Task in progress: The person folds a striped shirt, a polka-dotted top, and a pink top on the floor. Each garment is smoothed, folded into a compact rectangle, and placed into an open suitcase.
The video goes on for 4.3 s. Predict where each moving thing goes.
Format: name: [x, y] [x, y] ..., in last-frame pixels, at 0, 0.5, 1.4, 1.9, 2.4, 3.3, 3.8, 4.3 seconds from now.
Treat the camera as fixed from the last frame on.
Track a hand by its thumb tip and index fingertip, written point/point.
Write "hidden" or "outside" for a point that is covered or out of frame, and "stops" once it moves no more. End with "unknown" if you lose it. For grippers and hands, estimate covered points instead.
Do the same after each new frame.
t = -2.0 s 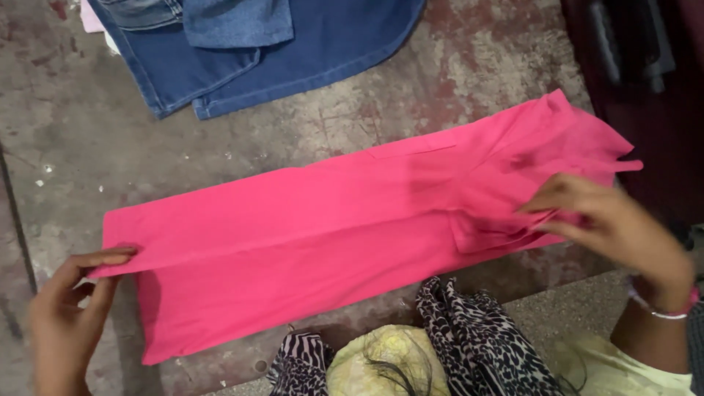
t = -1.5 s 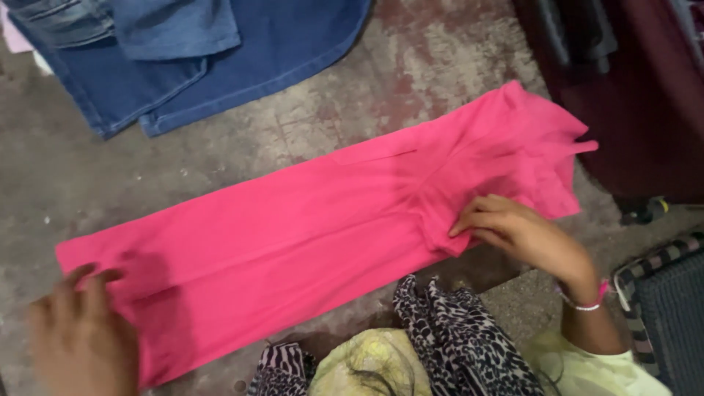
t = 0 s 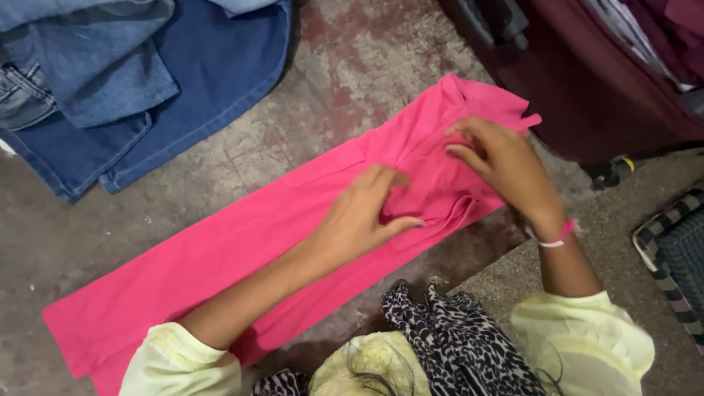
pink polo shirt: [303, 231] [328, 237] [294, 260] [307, 253] [263, 275] [331, 218] [354, 208] [361, 207]
left hand: [409, 222]/[404, 188] [337, 228]/[332, 186] [85, 353]/[25, 363] [88, 359]/[62, 370] outside [388, 229]/[383, 164] [292, 248]/[291, 206] [256, 204]/[246, 183]
right hand: [453, 156]/[459, 132] [435, 166]/[435, 123] [393, 199]/[383, 155] [374, 237]/[361, 194] [374, 256]/[356, 210] [399, 175]/[383, 166] [446, 155]/[437, 146] [447, 162]/[443, 144]

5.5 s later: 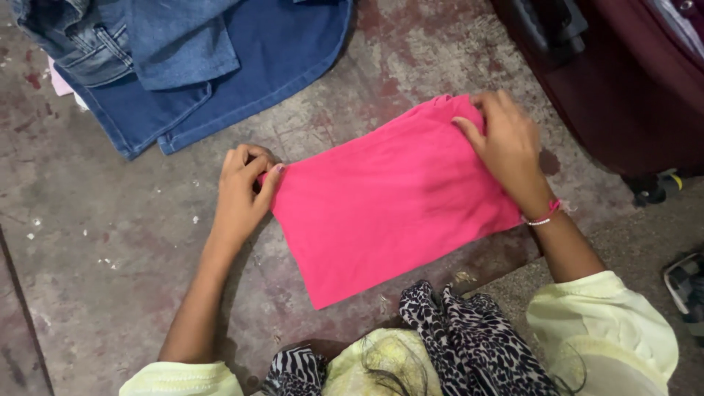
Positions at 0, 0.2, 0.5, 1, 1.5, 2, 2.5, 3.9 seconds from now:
pink polo shirt: [398, 198] [397, 196] [395, 191] [391, 190] [394, 194] [394, 198] [260, 207] [341, 187]
left hand: [281, 168]/[272, 173] [279, 168]/[271, 172] [279, 166]/[268, 172] [271, 158]/[252, 162] [298, 220]/[288, 189] [317, 254]/[300, 203] [160, 223]/[144, 136] [346, 238]/[351, 210]
right hand: [456, 120]/[475, 101] [471, 109]/[490, 99] [466, 106]/[484, 86] [419, 225]/[414, 179] [393, 272]/[379, 222] [389, 282]/[373, 232] [427, 261]/[420, 208] [439, 178]/[436, 137]

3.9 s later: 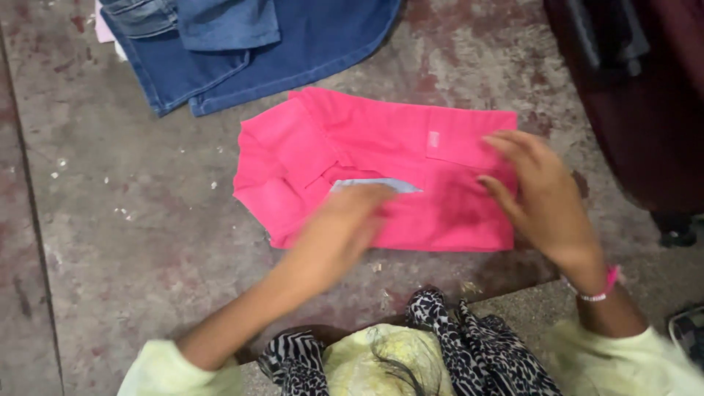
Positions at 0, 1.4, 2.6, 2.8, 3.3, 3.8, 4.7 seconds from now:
pink polo shirt: [380, 174] [370, 188] [361, 196] [360, 197] [365, 196] [364, 195] [362, 191]
left hand: [376, 225]/[386, 198] [287, 255]/[295, 231] [290, 273]/[266, 241] [264, 263]/[260, 252] [243, 264]/[256, 245] [239, 267]/[249, 249] [290, 269]/[257, 234]
right hand: [478, 182]/[484, 139] [306, 110]/[315, 122] [260, 95]/[252, 94] [253, 101]/[251, 103] [259, 106]/[255, 109] [270, 108]/[272, 110] [327, 129]/[299, 114]

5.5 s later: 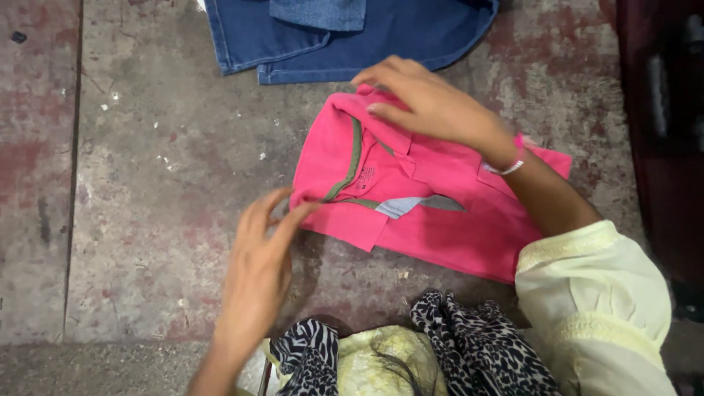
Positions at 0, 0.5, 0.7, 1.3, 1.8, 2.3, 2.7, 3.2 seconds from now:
pink polo shirt: [432, 187] [439, 188] [440, 187] [443, 185] [448, 183] [439, 183] [442, 180] [449, 180]
left hand: [281, 243]/[304, 206] [296, 236]/[316, 205] [314, 243]/[315, 214] [330, 230]/[332, 196] [354, 252]/[380, 236] [341, 210]/[336, 178] [355, 200]/[347, 177] [371, 186]/[363, 167]
right hand: [372, 116]/[358, 87] [364, 95]/[350, 81] [394, 86]/[378, 69] [381, 104]/[365, 95] [407, 107]/[403, 90] [365, 93]/[369, 77] [387, 114]/[390, 85] [389, 139]/[387, 111]

